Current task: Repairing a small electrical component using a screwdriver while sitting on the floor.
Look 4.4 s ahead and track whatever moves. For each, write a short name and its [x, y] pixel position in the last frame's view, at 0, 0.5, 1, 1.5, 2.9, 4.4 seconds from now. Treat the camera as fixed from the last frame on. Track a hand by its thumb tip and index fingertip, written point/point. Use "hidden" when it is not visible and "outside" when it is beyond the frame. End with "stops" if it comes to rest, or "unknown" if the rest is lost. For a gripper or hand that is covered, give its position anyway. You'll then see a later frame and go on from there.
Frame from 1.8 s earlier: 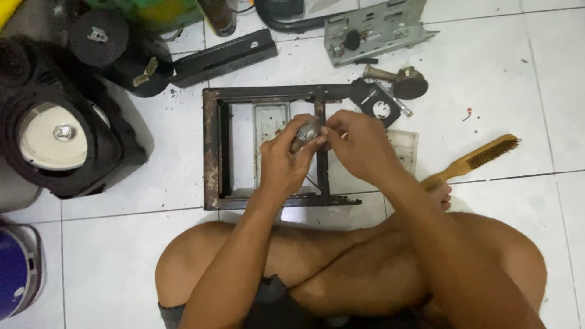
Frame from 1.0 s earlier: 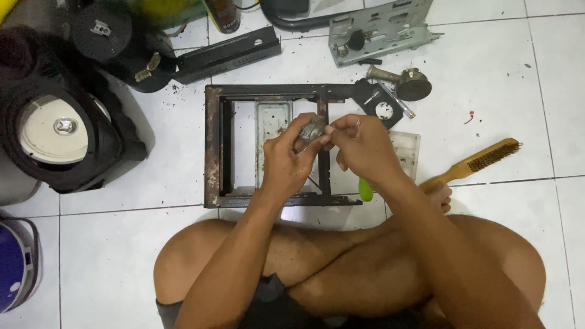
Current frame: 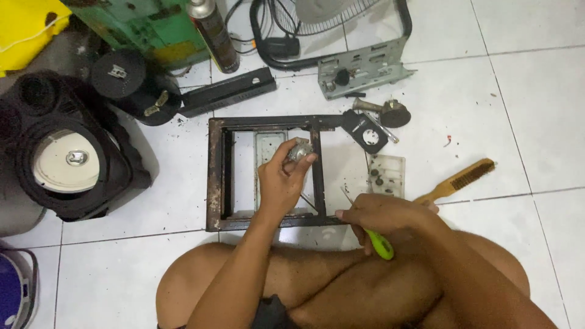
green-handled screwdriver: [367, 228] [343, 172] [338, 174] [341, 169] [339, 171] [336, 166]
right hand: [340, 218]/[359, 241] [341, 174]/[329, 166] [336, 178]/[320, 158] [341, 172]/[326, 154] [341, 176]/[321, 154] [336, 171]/[320, 152]

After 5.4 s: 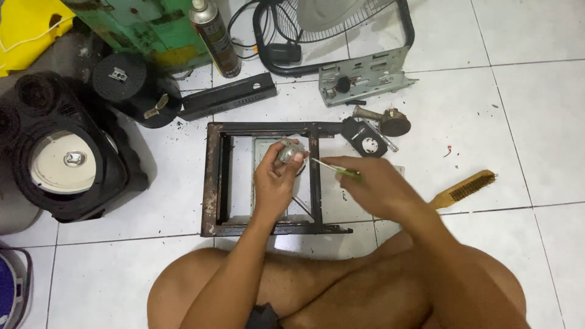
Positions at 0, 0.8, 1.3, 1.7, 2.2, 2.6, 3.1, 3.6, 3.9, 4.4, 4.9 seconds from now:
green-handled screwdriver: [344, 171] [339, 167] [337, 168] [335, 164] [330, 167] stops
right hand: [347, 179]/[325, 162] [341, 170]/[322, 150] [340, 174]/[323, 153] [339, 170]/[323, 149] [335, 173]/[316, 153] [334, 173]/[317, 153] [334, 176]/[322, 158] [335, 173]/[331, 172] [327, 179]/[319, 162] [329, 174]/[319, 163] [331, 175]/[319, 162]

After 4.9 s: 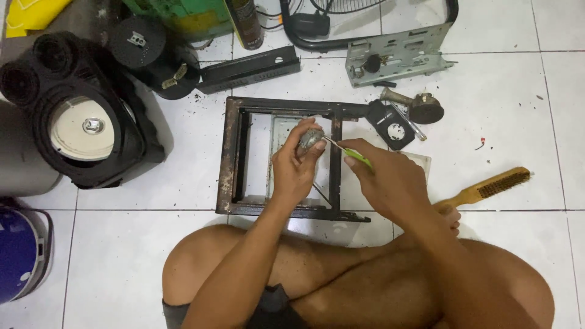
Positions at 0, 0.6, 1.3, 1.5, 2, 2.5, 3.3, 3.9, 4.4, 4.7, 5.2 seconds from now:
small grey metal valve component: [311, 138] [311, 139] [310, 137] [311, 141] [312, 144] [313, 142] [311, 142] [329, 146] [362, 161] stops
green-handled screwdriver: [353, 154] [348, 158] [351, 157] [352, 158] [350, 161] [350, 161] [352, 166] [395, 130] [427, 152] [428, 157] [430, 172]
left hand: [322, 140]/[319, 128] [321, 140]/[320, 129] [319, 140]/[318, 129] [322, 144]/[319, 132] [323, 145]/[323, 133] [321, 146]/[321, 132] [319, 144]/[319, 132] [340, 150]/[331, 137] [367, 170]/[363, 154] [369, 174]/[364, 158] [370, 174]/[366, 157]
right hand: [355, 161]/[343, 146] [347, 158]/[339, 150] [350, 160]/[346, 148] [353, 163]/[349, 152] [350, 161]/[340, 152] [347, 164]/[342, 152] [352, 152]/[340, 148] [400, 135]/[399, 146] [425, 162]/[422, 156] [432, 159]/[429, 160] [441, 171]/[437, 177]

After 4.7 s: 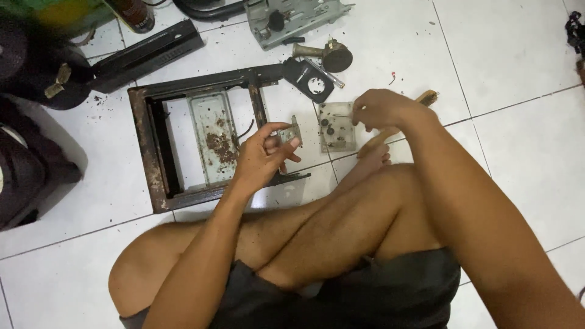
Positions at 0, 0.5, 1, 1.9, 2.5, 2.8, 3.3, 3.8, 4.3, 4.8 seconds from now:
green-handled screwdriver: [355, 116] [361, 130] [361, 129] [364, 132] [364, 134] [365, 133] [364, 133] [364, 126] [363, 119] [362, 112]
right hand: [358, 116]/[357, 118] [369, 126]/[368, 133] [369, 128]/[364, 125] [370, 130]/[368, 133] [367, 133]/[371, 137] [370, 131]/[371, 136] [367, 129]/[359, 130] [360, 127]/[352, 123] [353, 123]/[350, 119] [353, 125]/[357, 118]

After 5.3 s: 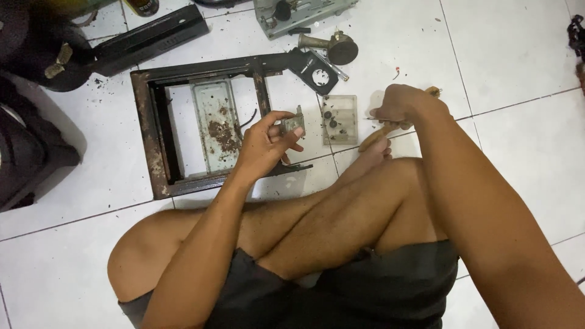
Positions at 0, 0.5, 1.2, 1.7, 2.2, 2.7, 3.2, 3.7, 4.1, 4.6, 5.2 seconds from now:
small grey metal valve component: [292, 123] [299, 124] [298, 124] [262, 111] [256, 109] [254, 109] [246, 104] [247, 103] [249, 103] [245, 103] [256, 106]
green-handled screwdriver: hidden hidden hidden [325, 108] hidden hidden hidden hidden hidden hidden [314, 129]
left hand: [300, 132]/[296, 118] [306, 135]/[301, 120] [305, 134]/[299, 120] [271, 118]/[263, 103] [250, 109]/[254, 96] [247, 108]/[249, 95] [228, 100]/[238, 91] [230, 101]/[236, 90] [235, 102]/[240, 89] [240, 102]/[242, 89] [268, 111]/[257, 96]
right hand: [382, 114]/[391, 124] [400, 124]/[405, 124] [378, 113]/[381, 125] [320, 112]/[317, 108] [298, 111]/[286, 97] [287, 102]/[280, 96] [263, 94]/[264, 87] [255, 92]/[255, 85] [253, 93]/[254, 84] [255, 96]/[257, 87] [269, 106]/[269, 95]

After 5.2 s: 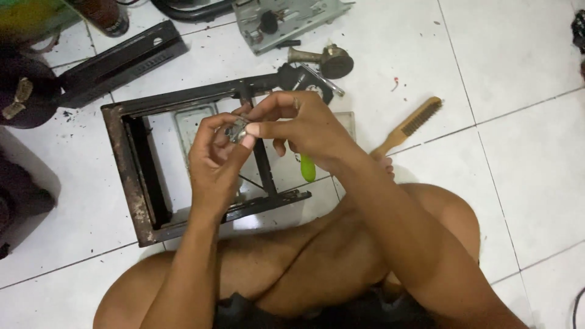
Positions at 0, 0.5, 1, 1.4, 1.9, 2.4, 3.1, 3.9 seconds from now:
small grey metal valve component: [238, 132] [253, 137] [255, 140] [249, 137] [245, 137] [244, 136] [211, 124] [198, 115]
green-handled screwdriver: [304, 151] [317, 154] [320, 159] [315, 161] [310, 157] [332, 183] [263, 115] [248, 130]
left hand: [252, 136]/[238, 120] [263, 141]/[253, 129] [268, 143]/[257, 129] [267, 140]/[255, 128] [259, 140]/[252, 129] [252, 135]/[244, 120] [216, 125]/[208, 115] [206, 115]/[197, 106]
right hand: [252, 131]/[252, 117] [269, 144]/[269, 132] [269, 146]/[268, 133] [266, 141]/[264, 132] [263, 146]/[262, 133] [287, 145]/[284, 164] [265, 131]/[259, 121] [253, 136]/[239, 123]

